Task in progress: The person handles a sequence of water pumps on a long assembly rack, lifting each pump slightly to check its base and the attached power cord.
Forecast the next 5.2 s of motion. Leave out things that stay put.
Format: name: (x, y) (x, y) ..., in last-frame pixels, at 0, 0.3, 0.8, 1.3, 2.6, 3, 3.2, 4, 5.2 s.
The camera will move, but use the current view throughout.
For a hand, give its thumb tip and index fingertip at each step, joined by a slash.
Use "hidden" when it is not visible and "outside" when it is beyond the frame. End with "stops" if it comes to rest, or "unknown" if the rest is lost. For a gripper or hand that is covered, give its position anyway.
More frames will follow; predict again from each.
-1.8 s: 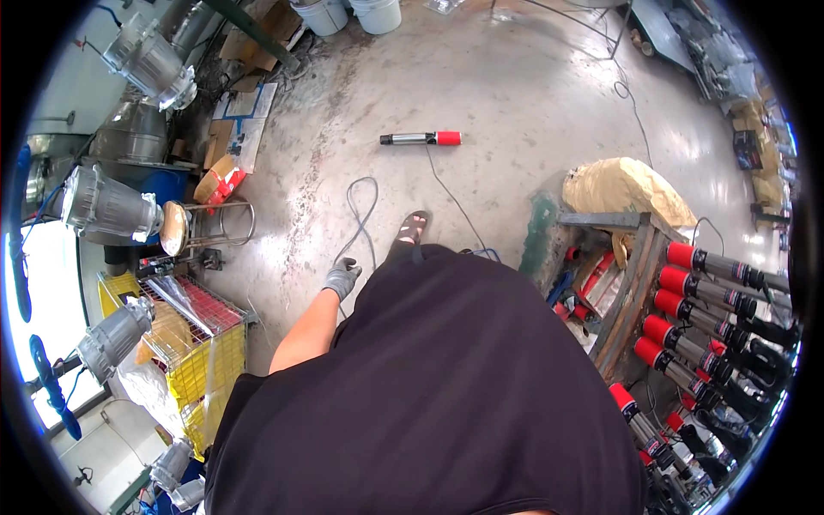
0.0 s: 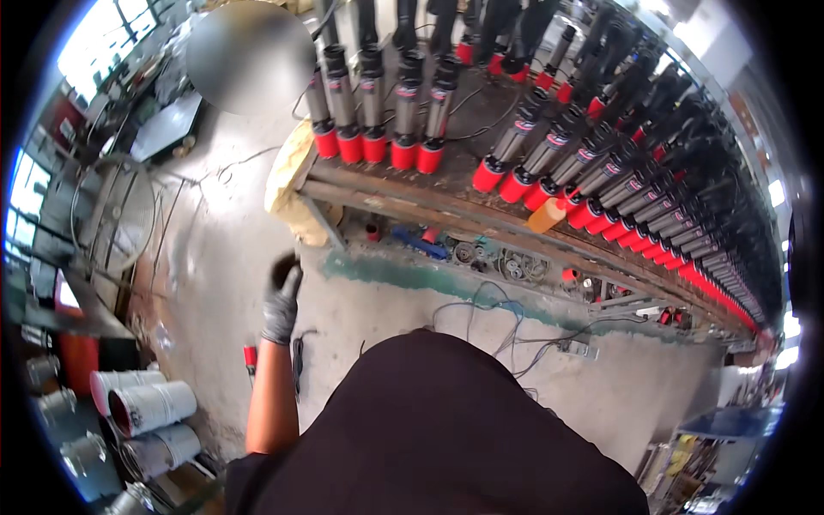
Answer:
steel water pump with red base: (507, 142) (507, 142) (507, 142) (507, 142) (505, 136) (505, 137) (506, 137) (504, 140) (491, 156)
red and blue test lead: hidden (530, 387) (631, 265) (606, 155) (617, 155) (619, 153) (617, 155) stops
coiled black power cord with plug: hidden hidden hidden outside (651, 15) (645, 20) (642, 28) (635, 38) (602, 41)
left hand: (300, 294)/(294, 280) (635, 95)/outside outside outside (541, 109)/(539, 106) (538, 105)/(538, 103) (539, 104)/(538, 102) (534, 109)/(534, 107) (521, 147)/(523, 136)
right hand: (523, 399)/(524, 397) (540, 371)/(542, 363) (655, 250)/(654, 242) (597, 99)/(612, 94) (643, 119)/(628, 115) (640, 118)/(628, 119) (636, 116)/(626, 118) (633, 122)/(629, 121) (645, 126)/(636, 123)

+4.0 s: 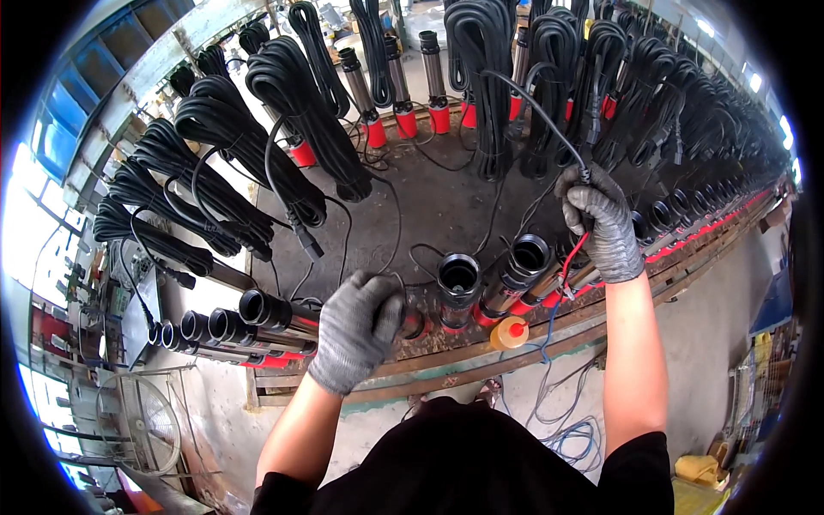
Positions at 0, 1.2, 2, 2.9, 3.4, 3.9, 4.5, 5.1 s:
steel water pump with red base: (397, 317) (384, 345) (381, 353) (379, 356) (381, 355) (383, 323) (398, 315) (408, 320)
red and blue test lead: (565, 277) (558, 267) (561, 268) (561, 265) (563, 265) (559, 283) (560, 272) (626, 258)
coiled black power cord with plug: (487, 80) (431, 93) (448, 87) (469, 86) (481, 84) (476, 75) (465, 88) (465, 88)
left hand: (395, 300)/(395, 292) (400, 384)/(393, 373) (413, 392)/(387, 344) (416, 398)/(388, 351) (414, 395)/(386, 350) (407, 315)/(372, 269) (405, 277)/(394, 255) (410, 279)/(396, 256)
right hand: (576, 193)/(567, 188) (600, 182)/(580, 174) (596, 172)/(581, 176) (604, 170)/(584, 168) (602, 172)/(585, 172) (591, 190)/(549, 196) (505, 161)/(492, 115) (613, 177)/(603, 149)

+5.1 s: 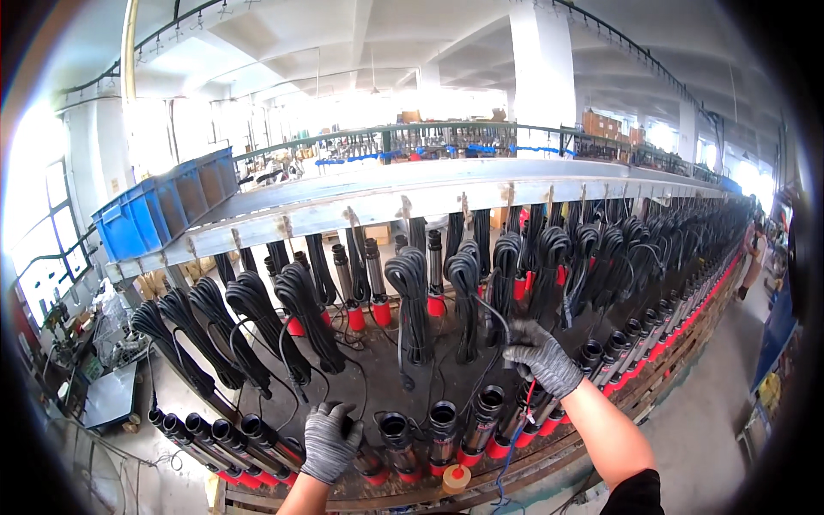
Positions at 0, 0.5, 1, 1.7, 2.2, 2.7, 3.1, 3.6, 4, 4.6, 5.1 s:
steel water pump with red base: (363, 453) (350, 438) stops
steel water pump with red base: (399, 445) (405, 449) (408, 444) (404, 442) (408, 470) (405, 468) (396, 461) (386, 463) stops
red and blue test lead: (527, 406) (527, 417) (528, 419) (525, 416) (519, 410) (514, 413) stops
coiled black power cord with plug: (465, 299) (467, 294) (473, 295) (476, 295) (469, 294) (475, 302) (478, 289) stops
left hand: (365, 425)/(357, 409) (404, 413)/(405, 402) (405, 412)/(403, 401) (404, 417)/(403, 407) (415, 489)/(416, 482) (420, 484)/(419, 477) (410, 474)/(410, 469) (430, 477)/(414, 452) (431, 480)/(403, 447) stops
right hand: (509, 352)/(506, 333) (512, 350)/(502, 348) (517, 352)/(508, 341) (522, 357)/(516, 350) (524, 349)/(517, 340) (531, 343)/(523, 345) (537, 341)/(526, 339) stops

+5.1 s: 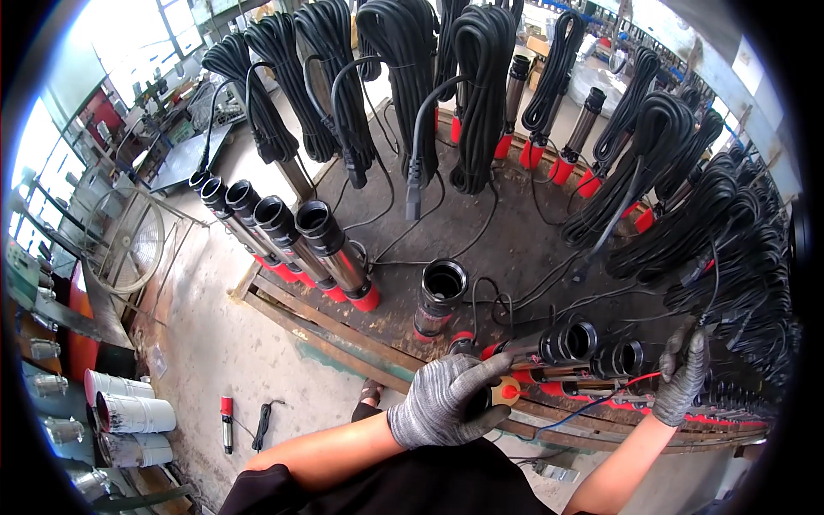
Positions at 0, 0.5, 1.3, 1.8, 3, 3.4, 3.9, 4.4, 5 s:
steel water pump with red base: (466, 364) (516, 345) (515, 347) (515, 315) stops
steel water pump with red base: (547, 345) (547, 345) (547, 345) (544, 351) (537, 345) (536, 343) (531, 336) (533, 342) (531, 347)
oil squeeze bottle with red nozzle: (506, 391) (506, 391) (506, 391) (506, 391) (506, 391) (506, 391) (506, 391) (497, 387) (574, 444)
red and blue test lead: (618, 389) (617, 385) (633, 361) (642, 398) (640, 395) (636, 395) (622, 388) stops
coiled black power cord with plug: (707, 229) (707, 229) (707, 229) (700, 239) (706, 238) (711, 246) (704, 233) stops
left hand: (502, 408)/(509, 352) (523, 341)/(535, 301) (527, 299)/(542, 284) (570, 334)/(583, 314) (584, 323)/(592, 310) (584, 323)/(593, 311) (578, 325)/(575, 318) (580, 323)/(576, 320) (575, 318)/(567, 318)
right hand: (700, 335)/(688, 316) (691, 333)/(678, 317) (681, 271)/(677, 264) (708, 331)/(701, 314) (702, 333)/(696, 318) (696, 344)/(694, 337) (704, 382)/(713, 363) (489, 394)/(504, 373) (582, 447)/(597, 437)

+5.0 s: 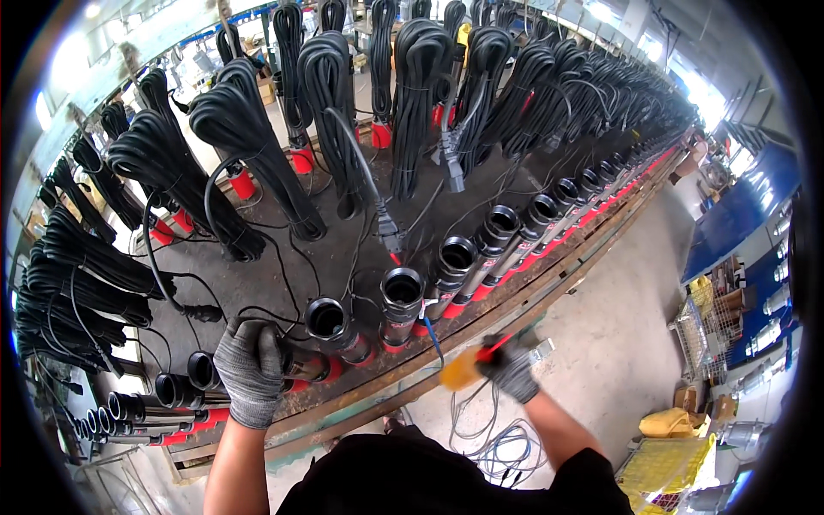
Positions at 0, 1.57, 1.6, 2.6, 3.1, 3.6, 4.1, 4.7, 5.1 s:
steel water pump with red base: (294, 362) (309, 382) (308, 384) (302, 402) (303, 406) (305, 405) (310, 401) (301, 352) (301, 361)
oil squeeze bottle with red nozzle: (465, 368) hidden hidden (545, 274) stops
red and blue test lead: (424, 315) (424, 315) (424, 315) (463, 277) (460, 278) (455, 282) (446, 287) (439, 299) (441, 297)
coiled black power cord with plug: (331, 122) (331, 122) (342, 172) (349, 115) (348, 113) (348, 116) (343, 117) (337, 122) (337, 122)
left hand: (265, 329)/(269, 330) (322, 418)/(316, 404) (322, 420)/(317, 406) (340, 413)/(291, 380) (342, 417)/(293, 386) (342, 418)/(291, 387) (327, 397)/(280, 365) (285, 324)/(285, 304) (316, 326)/(306, 299)
right hand: (478, 362)/(483, 342) (452, 243)/(451, 210) (440, 237)/(441, 205) (451, 186)/(441, 185) (456, 179)/(438, 182) (454, 183)/(436, 183) (450, 185)/(435, 179) (416, 234)/(405, 227) (417, 225)/(407, 215)

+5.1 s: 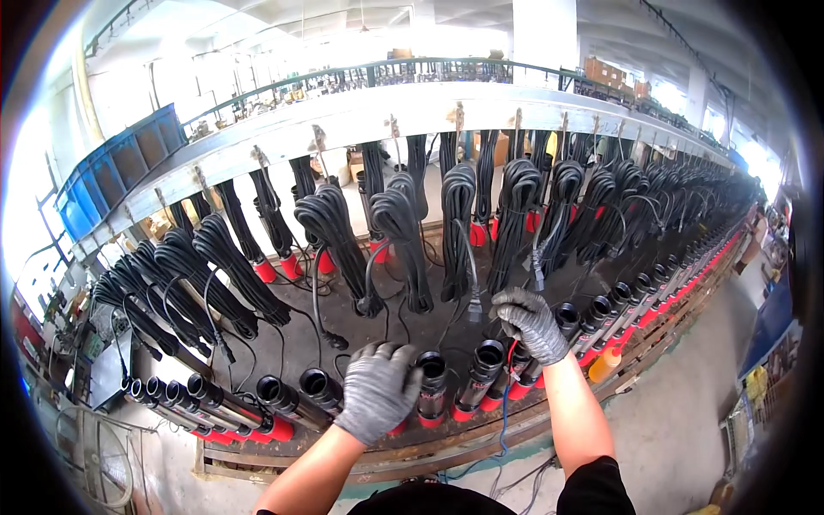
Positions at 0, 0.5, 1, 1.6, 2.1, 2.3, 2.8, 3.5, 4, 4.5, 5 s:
steel water pump with red base: (390, 399) (369, 393) stops
steel water pump with red base: (431, 386) (420, 428) (417, 428) (422, 425) (420, 423) (417, 424) (424, 413) (431, 411) (431, 405) (429, 415) (429, 413)
red and blue test lead: (509, 371) (505, 371) (532, 363) (559, 353) (558, 354) (558, 352) (557, 357) (554, 352) (554, 353) (562, 357) (561, 357)
left hand: (416, 371)/(413, 350) (445, 454)/(443, 440) (445, 458)/(445, 444) (441, 434)/(441, 422) (438, 424)/(437, 414) (435, 425)/(435, 414) (446, 412)/(447, 403) (444, 436)/(446, 424) (463, 427)/(454, 413) (465, 431)/(450, 390) (465, 429)/(449, 387)
right hand: (501, 311)/(495, 303) (521, 298)/(517, 304) (544, 278)/(551, 274) (576, 268)/(572, 269) (576, 273)/(567, 272) (573, 272)/(565, 271) (563, 290)/(558, 280) (566, 289)/(559, 281) (574, 281)/(562, 281) (578, 278)/(571, 280) (573, 281)/(569, 281)

